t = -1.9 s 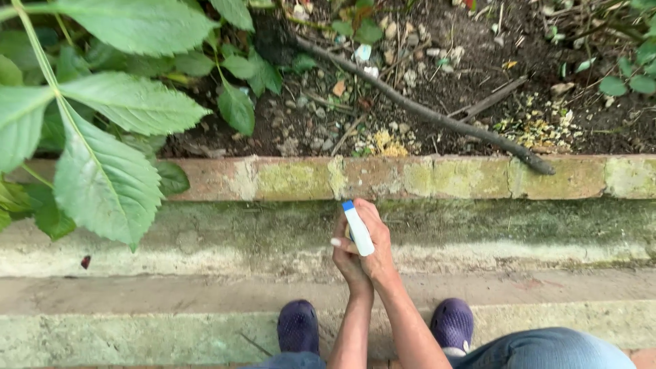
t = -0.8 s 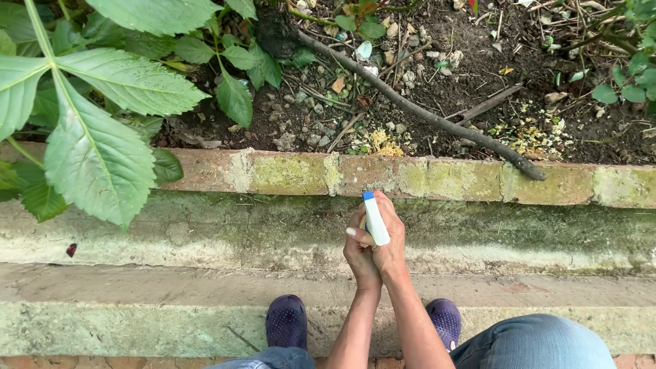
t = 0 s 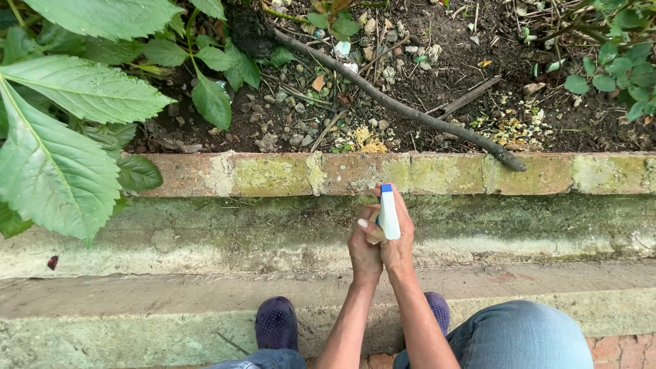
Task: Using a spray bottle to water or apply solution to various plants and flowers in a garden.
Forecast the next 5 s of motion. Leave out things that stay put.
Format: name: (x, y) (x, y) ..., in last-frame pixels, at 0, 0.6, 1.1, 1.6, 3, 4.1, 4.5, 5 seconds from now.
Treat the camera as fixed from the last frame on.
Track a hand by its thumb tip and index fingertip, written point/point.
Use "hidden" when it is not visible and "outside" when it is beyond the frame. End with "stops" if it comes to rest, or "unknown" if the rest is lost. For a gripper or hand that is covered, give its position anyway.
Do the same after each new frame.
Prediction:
spray bottle with white and blue trigger head: (387, 217) (391, 216) (401, 213) (419, 209) (422, 203) (408, 207) (393, 204) (395, 202)
left hand: (387, 223)/(380, 209) (383, 219)/(381, 199) (390, 216)/(391, 198) (400, 211)/(408, 202) (397, 204)/(410, 200) (385, 211)/(393, 197) (374, 211)/(379, 193) (374, 209)/(382, 191)
right hand: (357, 222)/(377, 190) (359, 223)/(377, 191) (368, 221)/(387, 191) (388, 211)/(403, 194) (389, 203)/(410, 180) (375, 213)/(394, 179) (361, 214)/(378, 192) (365, 212)/(382, 192)

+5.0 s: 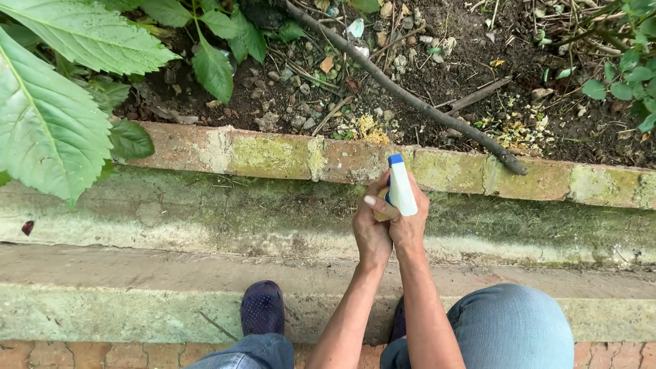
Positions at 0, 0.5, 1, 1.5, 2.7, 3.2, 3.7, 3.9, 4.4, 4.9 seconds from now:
spray bottle with white and blue trigger head: (399, 193) (412, 226) (527, 338) hidden hidden outside outside outside outside outside
left hand: (377, 198)/(387, 181) (398, 220)/(404, 200) (480, 315)/(485, 294) outside outside outside outside outside outside outside
right hand: (367, 200)/(386, 182) (377, 229)/(400, 203) (482, 348)/(513, 284) unknown

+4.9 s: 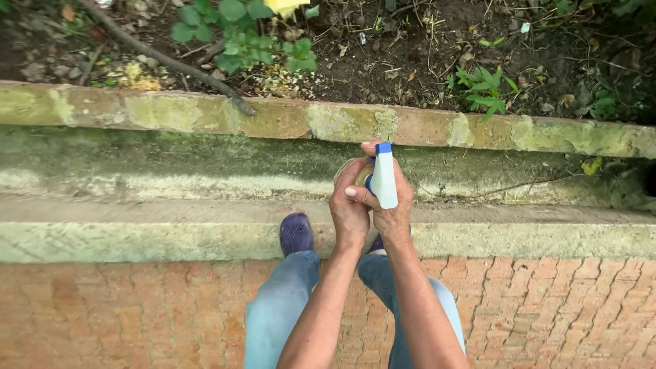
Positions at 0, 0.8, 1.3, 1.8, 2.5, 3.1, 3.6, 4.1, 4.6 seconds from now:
spray bottle with white and blue trigger head: (379, 183) (360, 124) (358, 128) (354, 127) (356, 122) (353, 126) (361, 122) (364, 122) (380, 126)
left hand: (368, 178)/(367, 160) (352, 129)/(350, 115) (349, 133)/(344, 119) (336, 133)/(343, 118) (351, 133)/(350, 120) (350, 137)/(352, 125) (351, 135)/(357, 125) (353, 134)/(358, 122) (367, 133)/(372, 122)
right hand: (343, 192)/(368, 149) (337, 139)/(349, 106) (334, 144)/(344, 118) (331, 144)/(340, 124) (336, 138)/(347, 127) (334, 139)/(343, 130) (341, 138)/(351, 128) (344, 134)/(352, 125) (358, 134)/(367, 120)

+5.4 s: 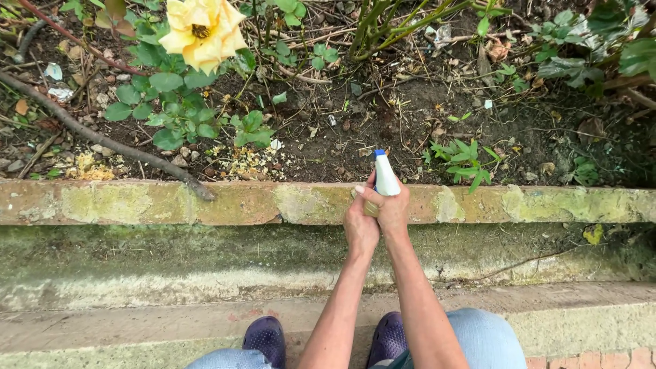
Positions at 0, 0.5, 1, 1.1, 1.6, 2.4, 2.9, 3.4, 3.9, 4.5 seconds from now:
spray bottle with white and blue trigger head: (384, 182) (398, 187) (398, 182) (397, 182) (394, 181) (415, 194) (393, 187) (368, 192) (418, 265) outside
left hand: (362, 193)/(372, 182) (374, 193)/(379, 182) (381, 201)/(386, 185) (383, 198)/(385, 186) (380, 199)/(382, 188) (388, 204)/(395, 191) (370, 207)/(377, 196) (359, 208)/(359, 197) (396, 270)/(395, 246) outside
right hand: (359, 187)/(370, 179) (366, 193)/(384, 168) (367, 186)/(382, 167) (367, 188)/(383, 164) (364, 187)/(378, 167) (386, 190)/(401, 182) (361, 190)/(379, 166) (342, 202)/(353, 188) (378, 273)/(396, 232) outside

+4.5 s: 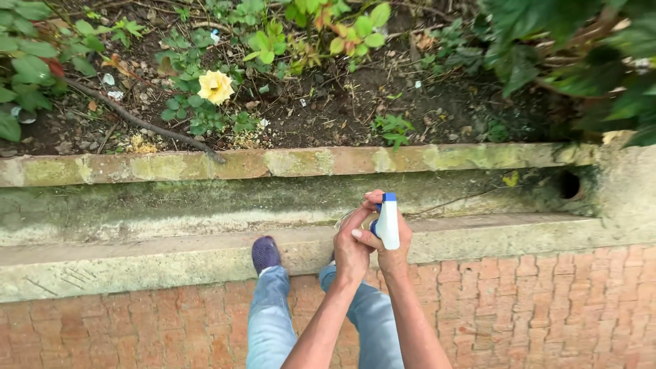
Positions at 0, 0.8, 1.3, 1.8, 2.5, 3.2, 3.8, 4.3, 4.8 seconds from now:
spray bottle with white and blue trigger head: (384, 225) (442, 269) (514, 267) (571, 252) (512, 197) (469, 165) (455, 160) (452, 159) (437, 165)
left hand: (368, 228)/(371, 206) (414, 257)/(420, 230) (478, 263)/(482, 239) (525, 243)/(539, 228) (493, 192)/(493, 178) (457, 163)/(458, 152) (443, 170)/(443, 162) (442, 173)/(440, 166) (432, 182)/(433, 177)
right hand: (351, 233)/(371, 201) (400, 280)/(436, 237) (489, 283)/(513, 238) (548, 265)/(565, 215) (489, 206)/(507, 171) (455, 168)/(467, 148) (442, 165)/(447, 158) (439, 164)/(444, 157) (427, 174)/(429, 166)

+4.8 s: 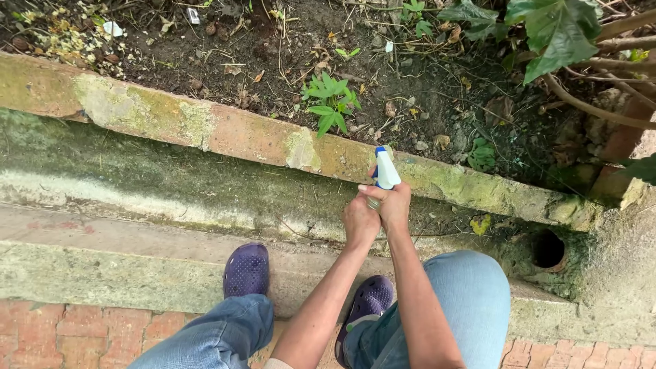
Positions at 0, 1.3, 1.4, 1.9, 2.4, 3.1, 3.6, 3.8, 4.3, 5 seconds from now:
spray bottle with white and blue trigger head: (384, 176) (331, 173) (336, 172) (365, 172) (367, 174) (352, 183) (351, 181) (352, 182) (350, 183) (358, 183)
left hand: (370, 204)/(374, 196) (327, 194)/(329, 189) (334, 194)/(336, 189) (354, 196)/(353, 186) (354, 192)/(357, 189) (337, 187)/(336, 179) (337, 190)/(340, 184) (340, 191)/(341, 184) (334, 188)/(338, 177) (349, 178)/(351, 164)
right hand: (361, 189)/(370, 174) (307, 186)/(319, 178) (314, 187)/(324, 182) (338, 181)/(348, 172) (340, 181)/(353, 162) (326, 187)/(344, 164) (332, 187)/(342, 179) (330, 189)/(345, 168) (324, 193)/(339, 172) (331, 187)/(350, 159)

